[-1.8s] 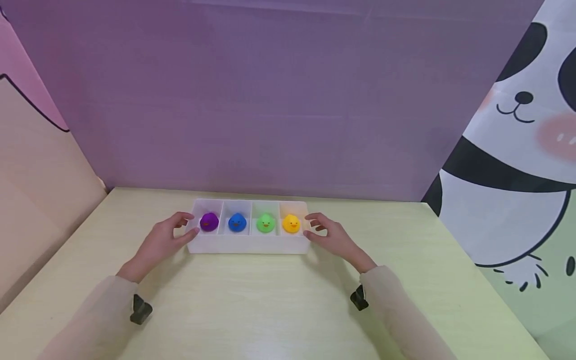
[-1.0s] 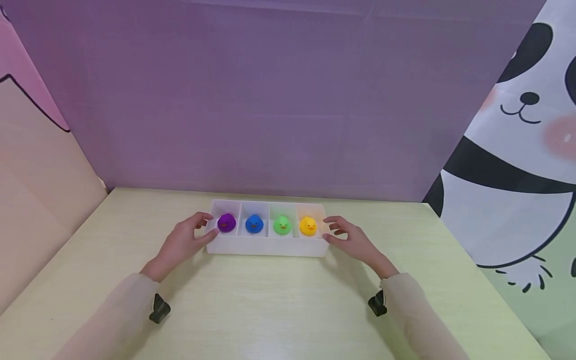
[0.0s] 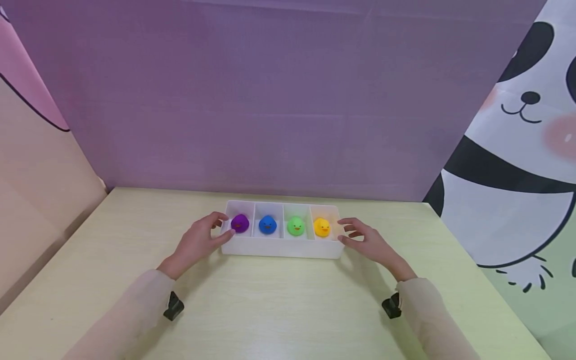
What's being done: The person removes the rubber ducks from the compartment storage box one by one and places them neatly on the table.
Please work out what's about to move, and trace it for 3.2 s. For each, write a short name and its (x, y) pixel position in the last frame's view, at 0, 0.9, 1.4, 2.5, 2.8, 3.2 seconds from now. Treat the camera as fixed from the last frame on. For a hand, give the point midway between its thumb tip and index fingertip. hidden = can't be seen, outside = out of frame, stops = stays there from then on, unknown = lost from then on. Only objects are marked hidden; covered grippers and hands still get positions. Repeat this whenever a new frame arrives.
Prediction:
right hand: (348, 229) (349, 226) (350, 215) (335, 221) stops

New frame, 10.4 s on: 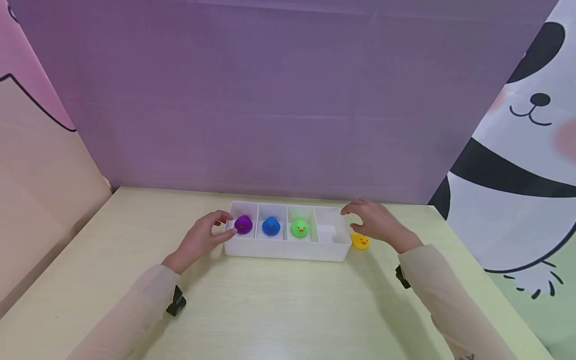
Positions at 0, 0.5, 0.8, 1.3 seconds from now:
right hand: (356, 219) (338, 218) (326, 219) (316, 222)

